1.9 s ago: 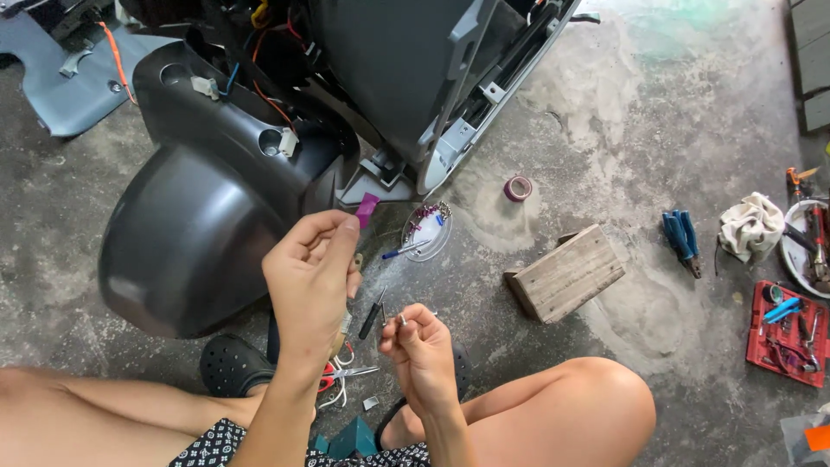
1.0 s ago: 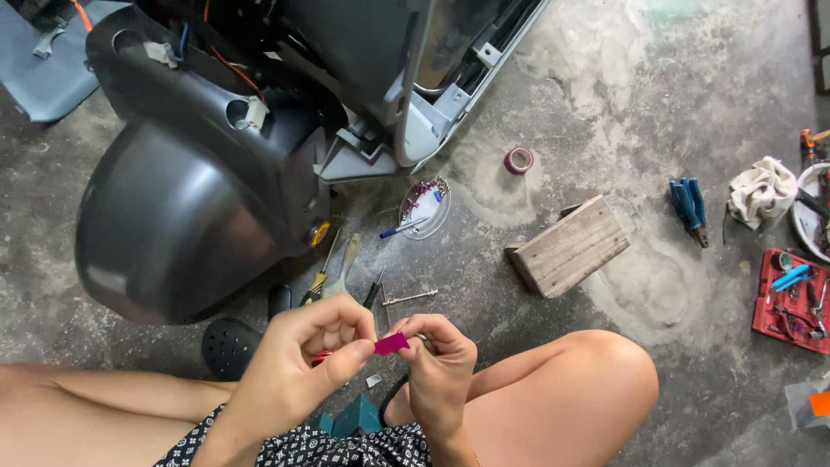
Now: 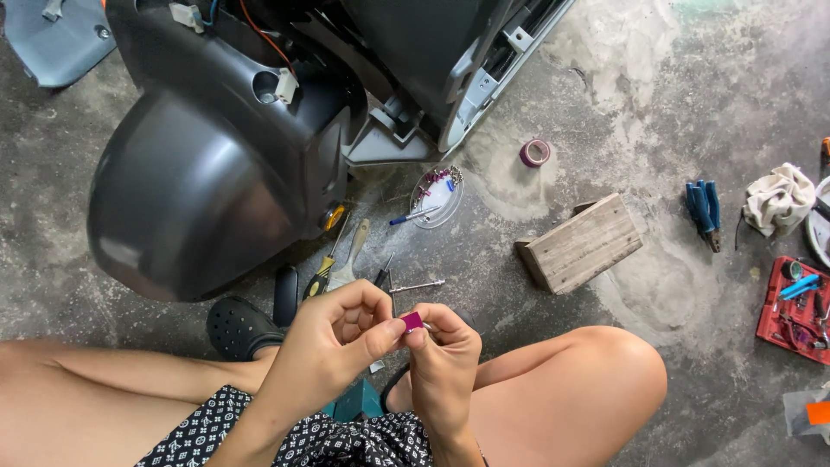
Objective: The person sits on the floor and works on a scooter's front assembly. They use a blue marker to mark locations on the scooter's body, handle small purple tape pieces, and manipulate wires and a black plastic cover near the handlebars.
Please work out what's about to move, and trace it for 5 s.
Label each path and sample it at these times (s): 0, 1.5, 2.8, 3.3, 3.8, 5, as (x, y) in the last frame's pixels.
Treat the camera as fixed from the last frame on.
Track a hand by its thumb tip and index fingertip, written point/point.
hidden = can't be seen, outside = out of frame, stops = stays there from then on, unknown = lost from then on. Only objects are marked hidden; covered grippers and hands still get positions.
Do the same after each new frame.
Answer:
purple tape piece: (412, 322) (416, 321) hidden (353, 453) (357, 449) (381, 318)
small silver screw: (425, 327) hidden hidden (371, 453) (365, 452) (387, 321)
left hand: (398, 327)/(390, 327) (405, 327)/(407, 299) unknown
right hand: (411, 327)/(409, 316) (417, 327)/(414, 315) outside/(381, 466) (388, 448)/(380, 440) (378, 444)/(374, 438) (406, 313)/(365, 341)

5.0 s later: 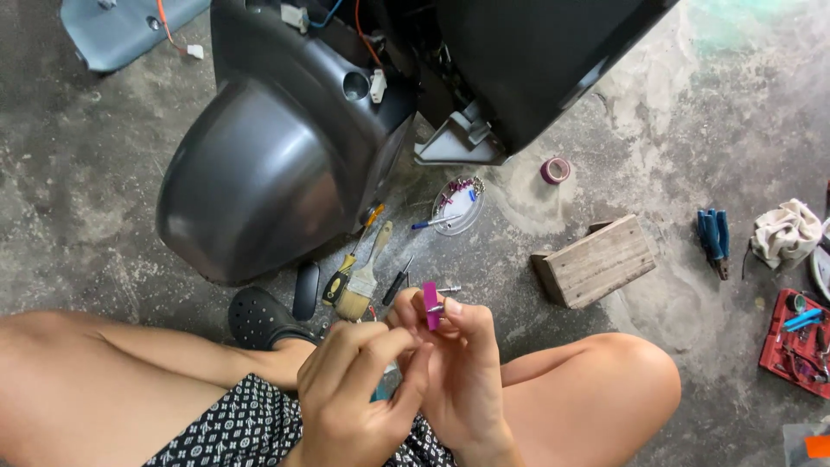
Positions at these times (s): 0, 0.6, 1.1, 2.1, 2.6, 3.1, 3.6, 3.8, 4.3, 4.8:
purple tape piece: (431, 306) (445, 314) (431, 324) (430, 358) (422, 355) (415, 352) (413, 358) (418, 366) (427, 350) (419, 348)
small silver screw: (436, 309) (447, 318) (435, 330) (430, 364) (423, 362) (416, 360) (416, 367) (420, 364) hidden hidden
left hand: (425, 347)/(410, 336) (429, 330)/(425, 307) (429, 347)/(426, 316) (389, 363)/(394, 347) (397, 362)/(401, 344) (402, 368)/(402, 328) (403, 374)/(412, 357) (406, 374)/(410, 354) (395, 378)/(415, 331) (399, 368)/(404, 334)
right hand: (455, 302)/(414, 327) (467, 314)/(421, 291) (461, 333)/(409, 312) (444, 367)/(434, 353) (437, 361)/(425, 349) (427, 366)/(419, 354) (425, 369)/(422, 363) (432, 360)/(422, 356) (440, 335)/(419, 333) (436, 335)/(408, 340)

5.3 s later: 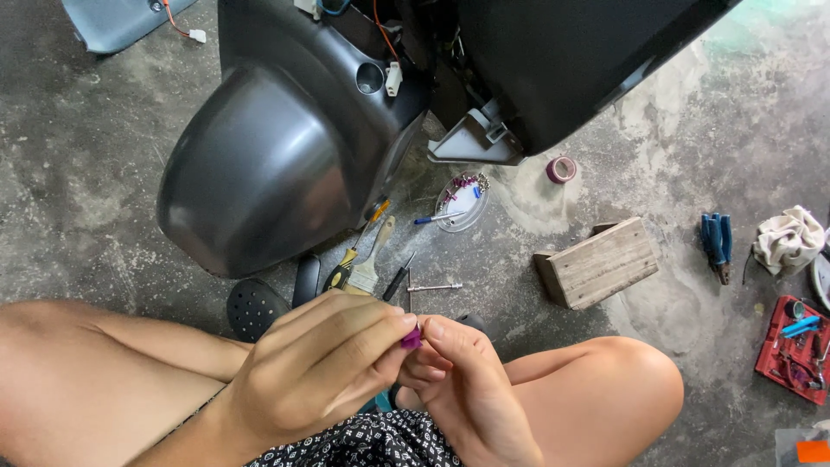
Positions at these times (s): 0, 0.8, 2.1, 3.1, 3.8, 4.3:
purple tape piece: (411, 337) (394, 323) hidden (404, 340) (420, 365) hidden
small silver screw: hidden (401, 322) (391, 311) (404, 345) (420, 368) hidden
left hand: (405, 343)/(404, 313) (392, 330)/(390, 307) (378, 323)/(384, 309) (377, 336)/(392, 322) (401, 365)/(406, 360) (335, 334)/(337, 326)
right hand: (437, 324)/(424, 345) (423, 329)/(410, 318) (393, 328)/(390, 306) (398, 344)/(410, 315) (410, 373)/(422, 340) (498, 310)/(493, 286)

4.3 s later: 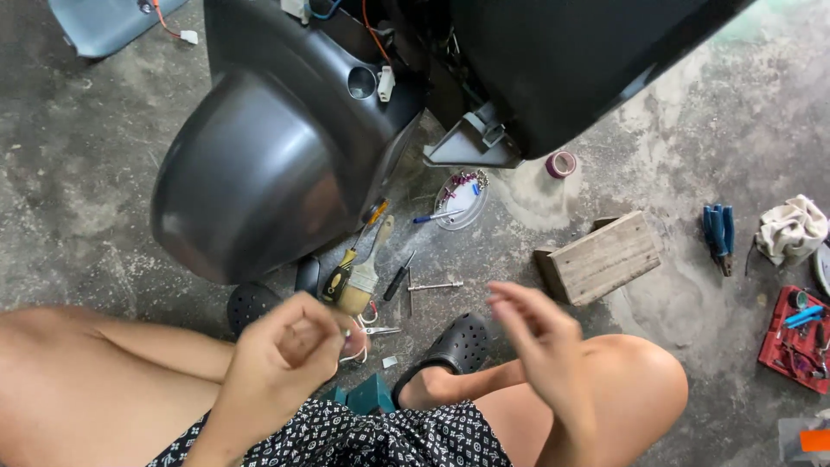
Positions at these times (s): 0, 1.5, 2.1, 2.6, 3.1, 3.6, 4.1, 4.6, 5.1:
purple tape piece: hidden (210, 324) (196, 280) (201, 170) (178, 155) stops
blue and silver marker: (434, 215) (434, 215) (413, 221) (372, 288) (264, 166) (256, 175) (245, 175) (249, 174) (255, 179)
left hand: (338, 338)/(340, 330) (212, 335)/(215, 314) (186, 299)/(191, 273) (186, 170)/(186, 149) (175, 166)/(165, 147) (169, 167)/(160, 145) stops
right hand: (500, 309)/(495, 286) (426, 237)/(420, 221) (419, 231)/(422, 217) (364, 292)/(358, 269) (230, 175)/(240, 151) (220, 178)/(225, 165) (211, 174)/(210, 162) (217, 171)/(216, 159) (223, 179)/(221, 164)

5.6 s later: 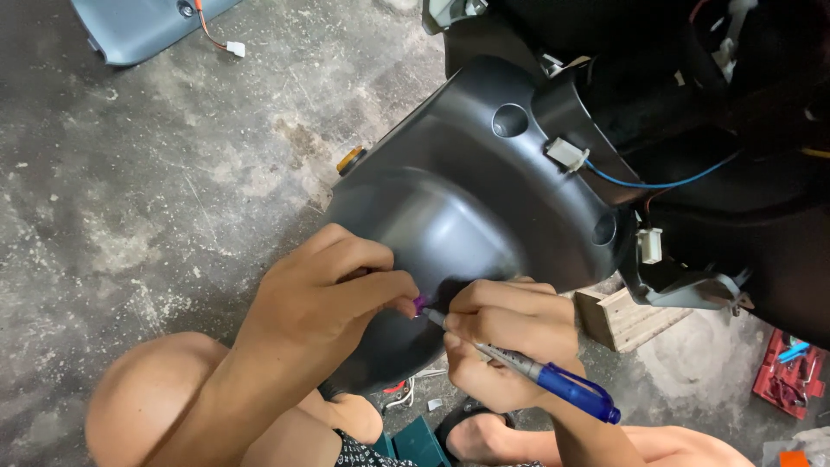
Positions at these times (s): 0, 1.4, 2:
purple tape piece: (419, 304) (422, 302) (600, 373)
blue and silver marker: (521, 365) (629, 421) outside
left hand: (395, 305)/(408, 293) (394, 303)/(411, 291) (587, 376)/(585, 363)
right hand: (450, 337)/(459, 328) (578, 396)/(590, 387) (715, 456)/(717, 451)

